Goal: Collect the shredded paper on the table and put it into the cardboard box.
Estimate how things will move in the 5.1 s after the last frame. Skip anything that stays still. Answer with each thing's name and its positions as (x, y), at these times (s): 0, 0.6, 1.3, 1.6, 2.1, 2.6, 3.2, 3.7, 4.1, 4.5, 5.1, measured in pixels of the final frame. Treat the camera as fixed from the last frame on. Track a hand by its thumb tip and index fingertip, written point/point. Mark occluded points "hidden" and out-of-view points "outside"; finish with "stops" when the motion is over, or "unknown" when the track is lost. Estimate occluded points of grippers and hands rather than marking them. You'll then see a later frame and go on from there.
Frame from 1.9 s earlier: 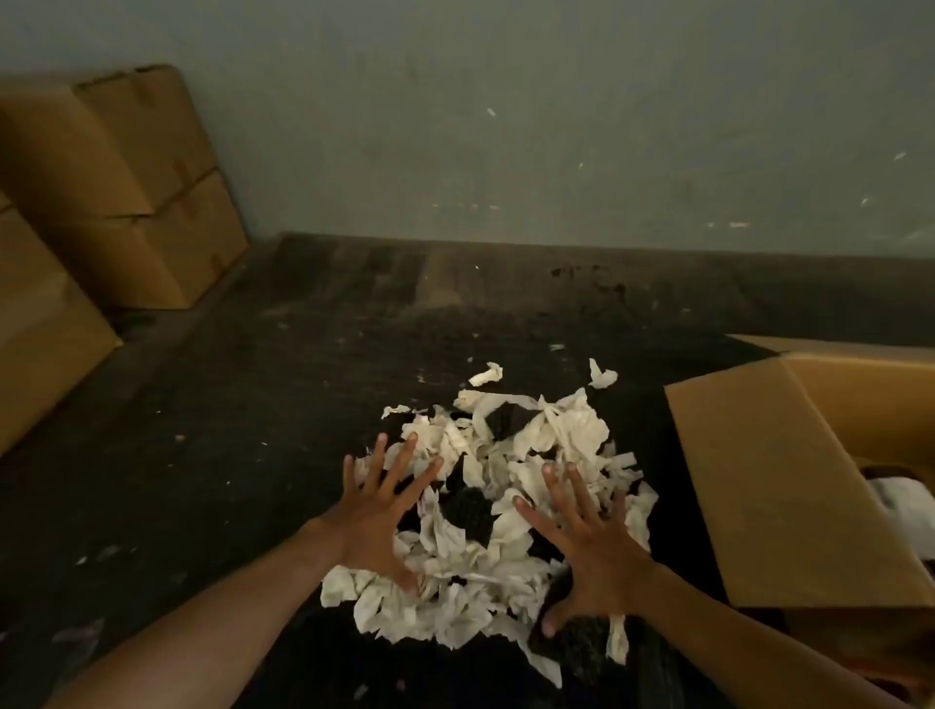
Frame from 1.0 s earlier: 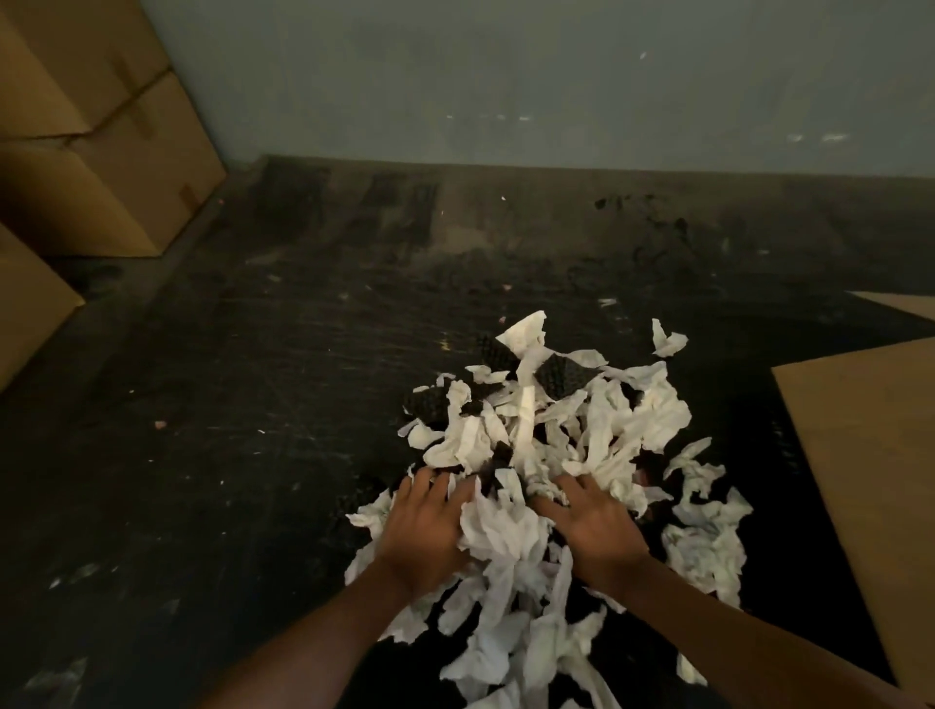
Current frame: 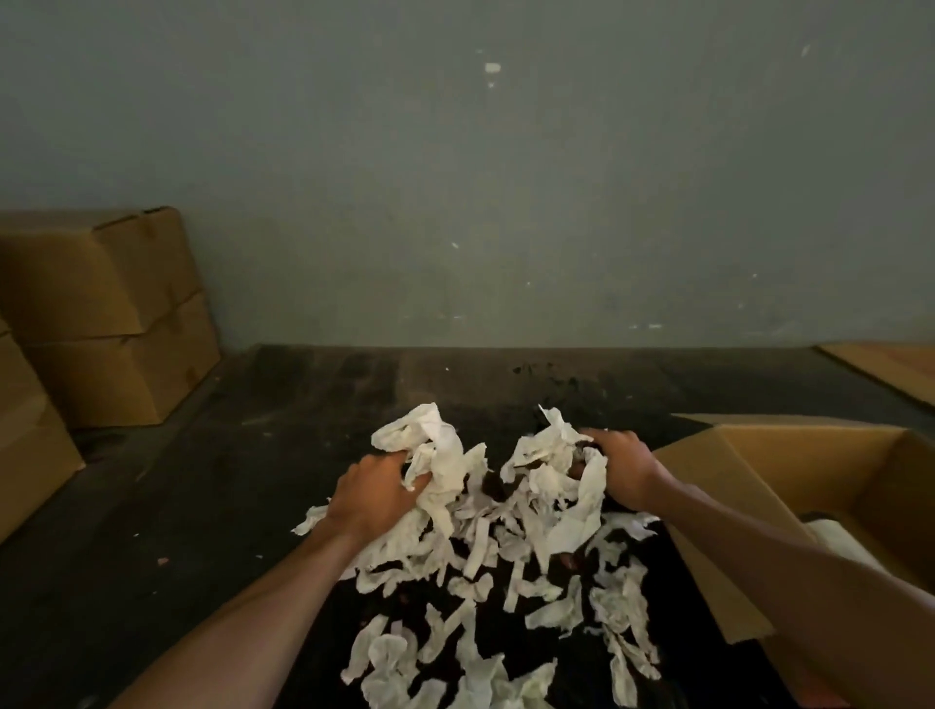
large bunch of shredded white paper: (446, 479) (572, 429) (858, 481) (830, 508) (831, 523) (829, 534) (816, 544) (827, 541) (832, 537) (861, 538) (824, 528)
left hand: (432, 466)/(418, 462) (597, 421)/(572, 413) (923, 459)/(884, 452) (882, 498)/(802, 460) (876, 580)/(836, 591) (873, 583)/(838, 588) (802, 500)/(757, 480) (815, 517)/(775, 502) (827, 578)/(798, 576) (858, 580)/(839, 590) (779, 492)/(746, 459)
right hand: (573, 460)/(565, 440) (791, 421)/(786, 417) (880, 481)/(869, 477) (893, 488)/(856, 438) outside (917, 551)/(908, 553) (835, 485)/(806, 470) (899, 534)/(857, 514) outside/(911, 576) outside (848, 498)/(815, 468)

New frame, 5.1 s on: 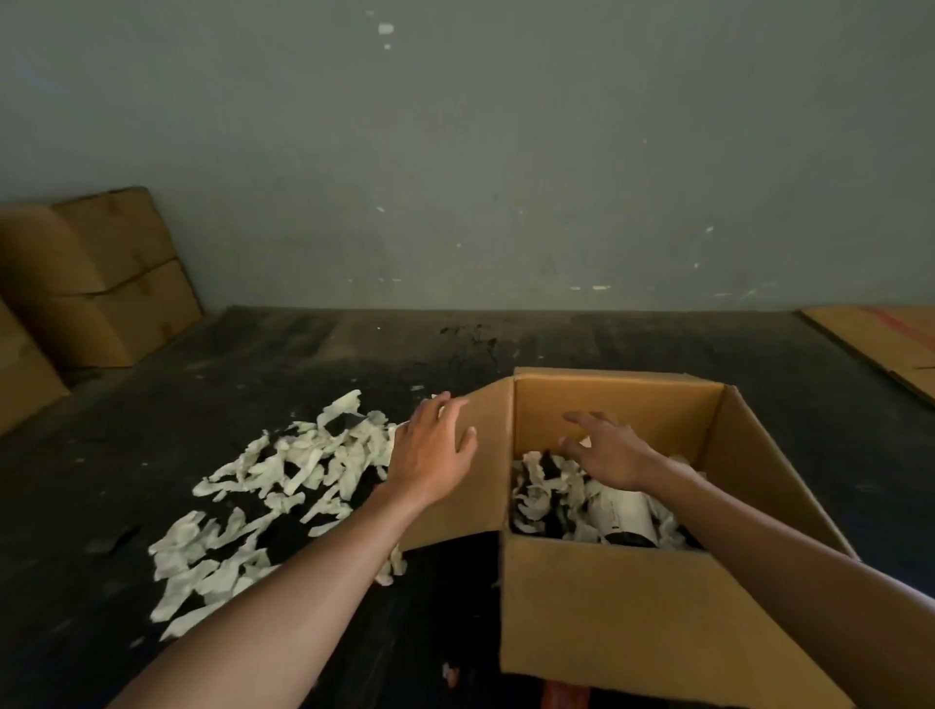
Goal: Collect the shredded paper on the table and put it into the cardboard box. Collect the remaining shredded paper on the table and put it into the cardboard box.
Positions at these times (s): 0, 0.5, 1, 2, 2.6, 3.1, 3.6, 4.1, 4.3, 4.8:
medium bunch of shredded white paper: (314, 460) (314, 460) (314, 460) (314, 460) (327, 469) (348, 481) (318, 472) (324, 487) (327, 498) (322, 517)
left hand: (473, 424)/(465, 395) (243, 632)/(220, 567) (189, 659)/(134, 597) (144, 514)/(128, 496) (227, 480)/(228, 459) (253, 478)/(248, 457) (248, 481)/(245, 423) (272, 499)/(301, 437) (289, 487)/(301, 451) (269, 486)/(285, 472)
right hand: (559, 438)/(564, 412) (310, 647)/(321, 573) (269, 703)/(342, 597) (391, 514)/(432, 507) (327, 452)/(352, 444) (413, 392)/(436, 393) (311, 423)/(328, 390) (306, 492)/(314, 441) (313, 500)/(319, 458) (317, 506)/(315, 483)

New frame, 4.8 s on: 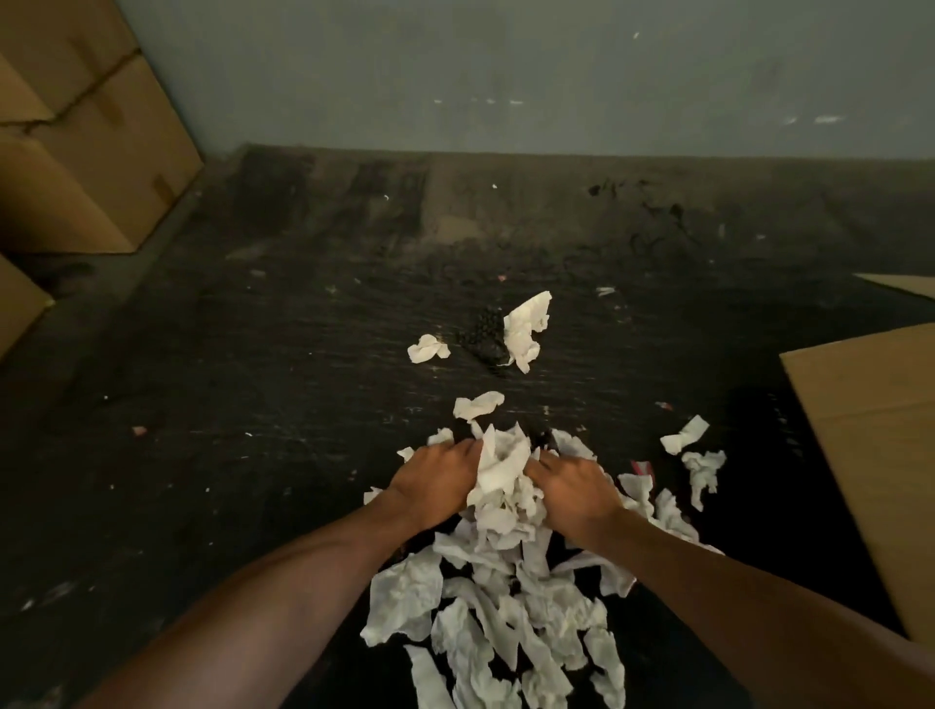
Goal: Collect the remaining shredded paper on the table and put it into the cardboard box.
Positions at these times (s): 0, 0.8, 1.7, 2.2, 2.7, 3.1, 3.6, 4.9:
medium bunch of shredded white paper: (504, 485) (527, 328) outside outside outside outside outside outside
left hand: (463, 474)/(474, 446) (500, 363)/(500, 347) outside outside outside outside outside outside
right hand: (539, 497)/(520, 460) (839, 351)/(841, 386) outside outside outside outside outside outside

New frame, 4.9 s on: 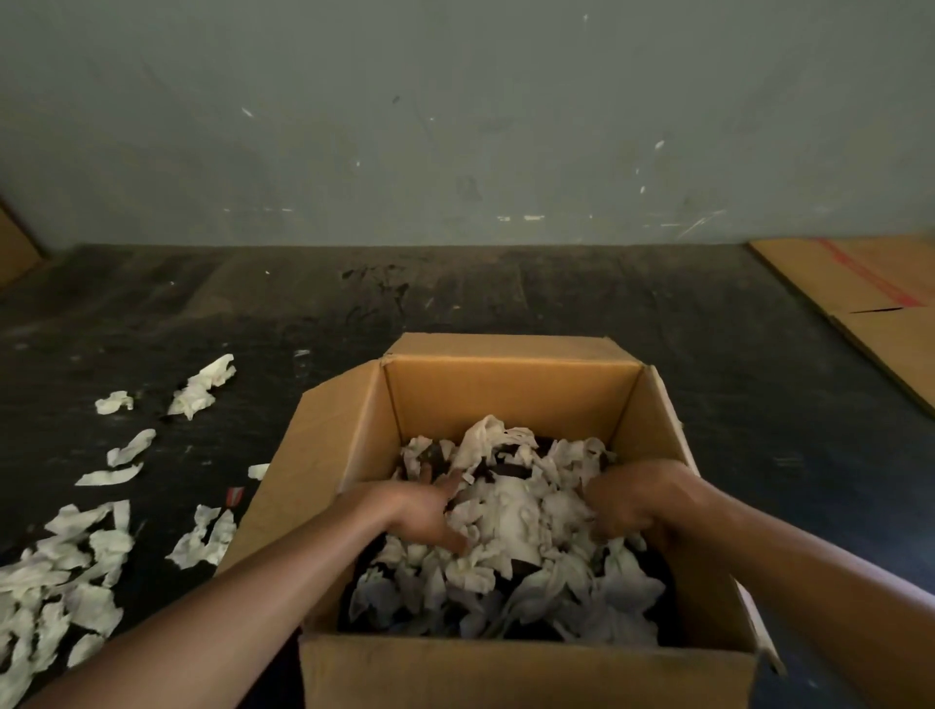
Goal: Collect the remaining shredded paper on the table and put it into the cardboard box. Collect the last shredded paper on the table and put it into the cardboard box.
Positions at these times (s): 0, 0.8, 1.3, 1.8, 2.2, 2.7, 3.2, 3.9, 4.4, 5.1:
medium bunch of shredded white paper: (514, 526) (512, 527) (470, 532) stops
small bunch of shredded white paper: (61, 592) (61, 592) (61, 592) (61, 592) (61, 592) (61, 592) (14, 549) (58, 532) (91, 521) (108, 506)
left hand: (473, 545)/(461, 465) (462, 608)/(440, 603) (361, 480)/(364, 454) outside outside outside outside (9, 565)/outside (42, 521)/(33, 465) (61, 494)/(61, 444)
right hand: (591, 533)/(592, 523) (587, 608)/(593, 607) (424, 500)/(431, 454) outside/(44, 655) outside outside/(56, 613) (76, 538)/(107, 486) (142, 498)/(187, 471) (188, 431)/(183, 454) (109, 396)/(129, 403)

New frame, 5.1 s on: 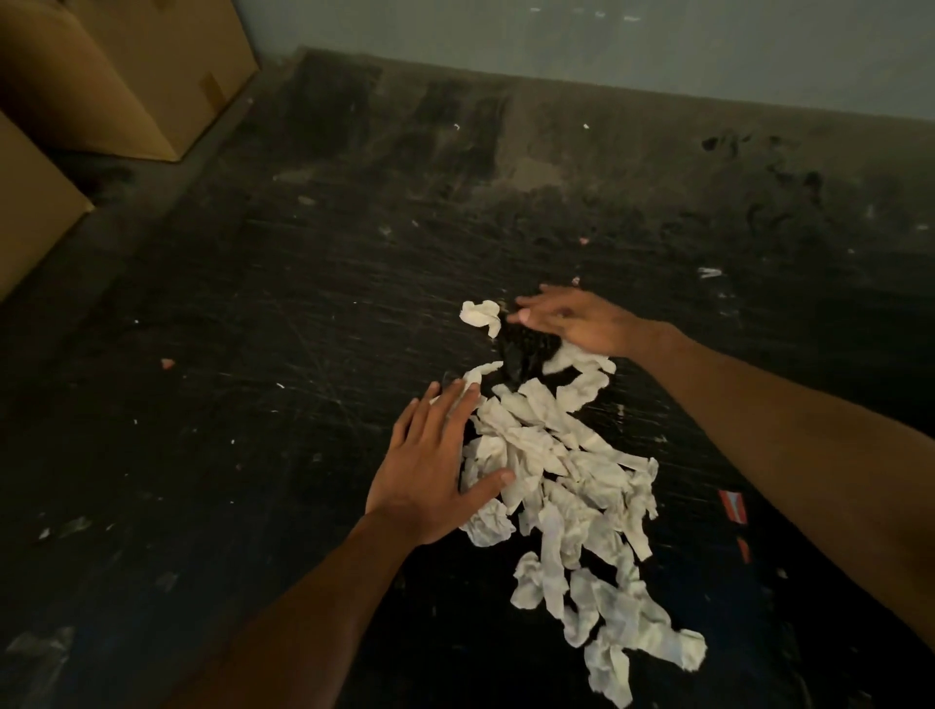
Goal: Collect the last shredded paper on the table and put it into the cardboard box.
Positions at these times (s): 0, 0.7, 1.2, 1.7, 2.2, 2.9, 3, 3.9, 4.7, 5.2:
small bunch of shredded white paper: (562, 490) (567, 490) (582, 528) (572, 597) (568, 506) (531, 505) (527, 524) (664, 471) outside outside
left hand: (508, 465)/(471, 381) (509, 466)/(469, 381) (512, 462)/(476, 356) (512, 623)/(548, 454) (530, 588)/(560, 443) (504, 513)/(487, 505) (497, 527)/(479, 523) (618, 475)/(572, 522) outside outside
right hand: (524, 317)/(508, 322) (541, 360)/(535, 359) (708, 463)/(719, 397) (617, 678)/(648, 493) (545, 574)/(558, 452) (548, 536)/(568, 492) (558, 554)/(577, 526) outside outside outside

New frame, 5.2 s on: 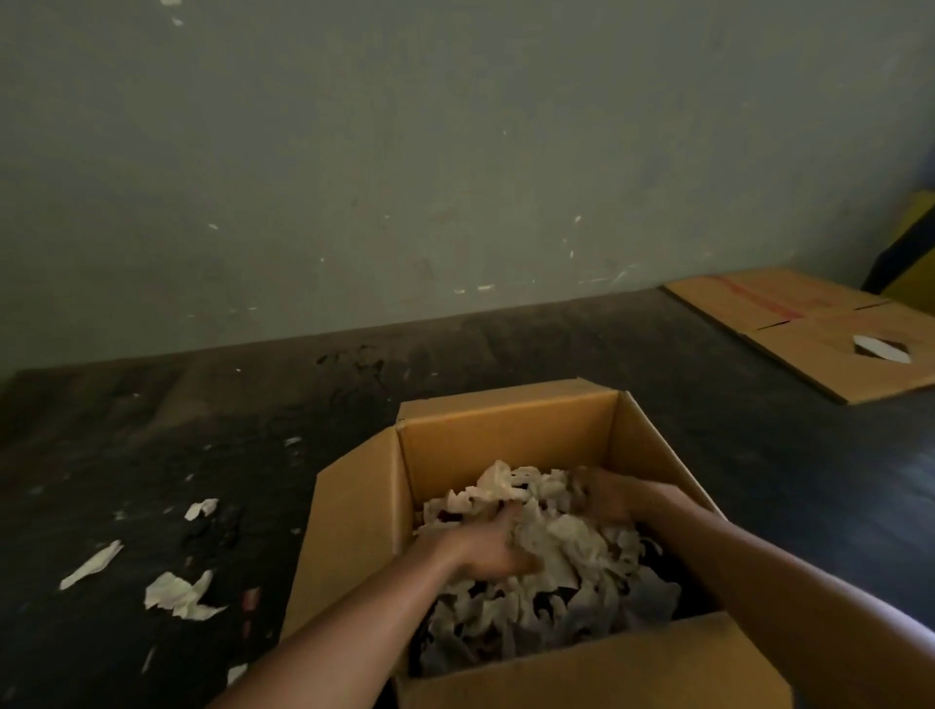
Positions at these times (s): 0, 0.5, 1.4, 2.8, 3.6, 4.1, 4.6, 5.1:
small bunch of shredded white paper: (555, 534) (546, 553) (533, 553) hidden hidden hidden hidden hidden
small wad of white paper scraps: outside outside outside outside (21, 653) (97, 546) (106, 588) (58, 659)
handful of white paper strips: (180, 595) (180, 595) (180, 595) (180, 595) (189, 544) (191, 481) (184, 526) (233, 581)
left hand: (537, 567)/(520, 500) (509, 587)/(511, 561) (488, 533)/(514, 535) outside (27, 652)/(44, 631) (100, 546)/(113, 525) (112, 578)/(117, 582) (68, 644)/(64, 663)
right hand: (562, 507)/(558, 491) (595, 545)/(588, 533) (557, 510)/(556, 520) (172, 687)/(196, 607) (163, 551)/(186, 540) (177, 488)/(184, 467) (165, 539)/(173, 536) (204, 596)/(223, 573)

